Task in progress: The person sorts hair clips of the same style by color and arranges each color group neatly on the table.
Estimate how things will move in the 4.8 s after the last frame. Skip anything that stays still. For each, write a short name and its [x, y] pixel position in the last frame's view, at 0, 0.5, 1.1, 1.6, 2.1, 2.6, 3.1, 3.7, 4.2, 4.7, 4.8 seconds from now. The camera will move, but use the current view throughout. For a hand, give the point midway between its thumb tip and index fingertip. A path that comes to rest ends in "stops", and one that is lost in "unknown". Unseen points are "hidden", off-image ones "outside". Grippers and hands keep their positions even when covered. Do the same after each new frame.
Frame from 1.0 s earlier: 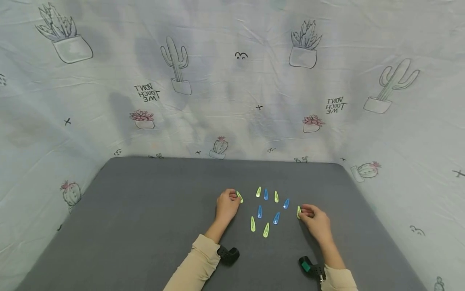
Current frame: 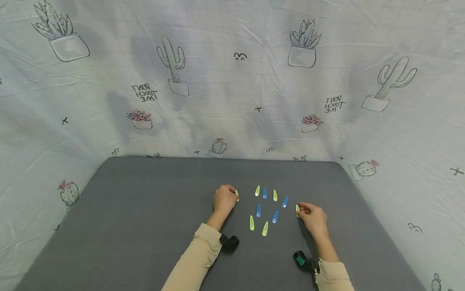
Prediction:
green hair clip: [237, 196] [236, 196] [219, 196] [201, 197] stops
green hair clip: [297, 210] [297, 212] [298, 212] [297, 211] [297, 211] [298, 210] [294, 210] [257, 200] [222, 197] [210, 196] [209, 196]
left hand: [234, 195] [234, 196] [216, 195] [197, 197] [199, 196] [201, 198] stops
right hand: [298, 210] [298, 211] [298, 211] [298, 210] [298, 209] [298, 209] [294, 208] [256, 197] [220, 195] [207, 195] [207, 195]

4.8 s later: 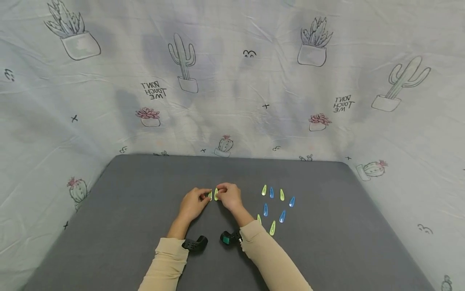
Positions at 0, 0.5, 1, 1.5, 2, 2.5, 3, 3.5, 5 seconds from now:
green hair clip: [272, 228] [272, 228] [272, 228] [272, 228] [272, 228] [272, 228] [272, 228] [274, 227] [261, 213]
right hand: [214, 192] [213, 193] [217, 190] [235, 191] [262, 204] [273, 221] [274, 226] [272, 226] [259, 212]

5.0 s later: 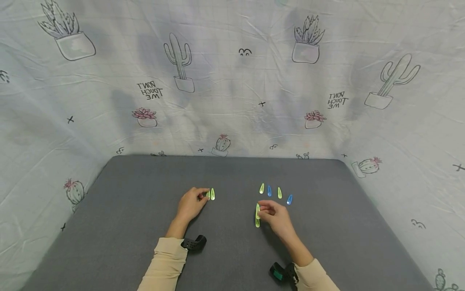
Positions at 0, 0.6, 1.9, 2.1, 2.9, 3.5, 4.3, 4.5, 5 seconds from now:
green hair clip: [258, 211] [232, 200] [217, 193] stops
right hand: [256, 210] [230, 199] [215, 192] [216, 192] [225, 193] [247, 207] [255, 217] [254, 216] [251, 214]

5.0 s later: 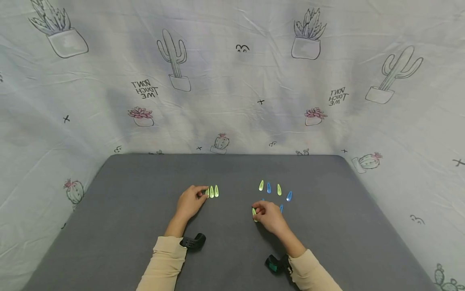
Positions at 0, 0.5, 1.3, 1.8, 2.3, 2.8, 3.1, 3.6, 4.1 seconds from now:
green hair clip: [254, 214] [253, 210] [232, 197] [224, 192] stops
right hand: [250, 214] [249, 209] [230, 196] [221, 190] [219, 189] [218, 189] [219, 189] [223, 189] [233, 187]

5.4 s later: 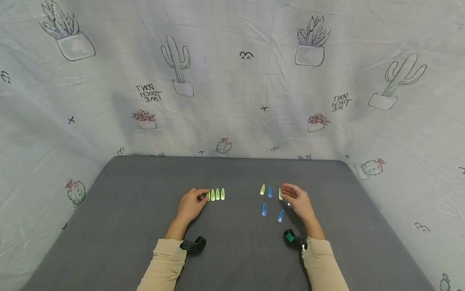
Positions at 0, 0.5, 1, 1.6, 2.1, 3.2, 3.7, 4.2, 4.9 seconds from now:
green hair clip: [280, 194] [280, 194] [280, 193] [278, 192] [261, 193] [228, 194] stops
right hand: [280, 191] [280, 192] [278, 193] [278, 191] [260, 191] [227, 192] [226, 193] [225, 193] [234, 190]

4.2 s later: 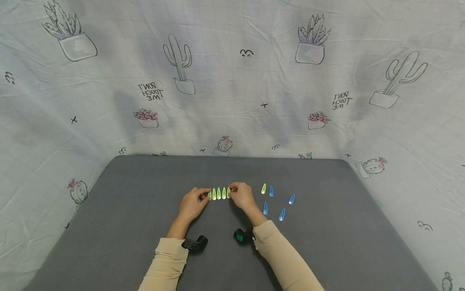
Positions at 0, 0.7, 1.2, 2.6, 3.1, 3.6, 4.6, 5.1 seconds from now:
green hair clip: [264, 189] [264, 189] hidden [264, 188] [262, 188] [258, 187] [236, 191] [233, 191]
right hand: [226, 191] [236, 188] [253, 187] [263, 186] [260, 185] [257, 185] [234, 190] [231, 189]

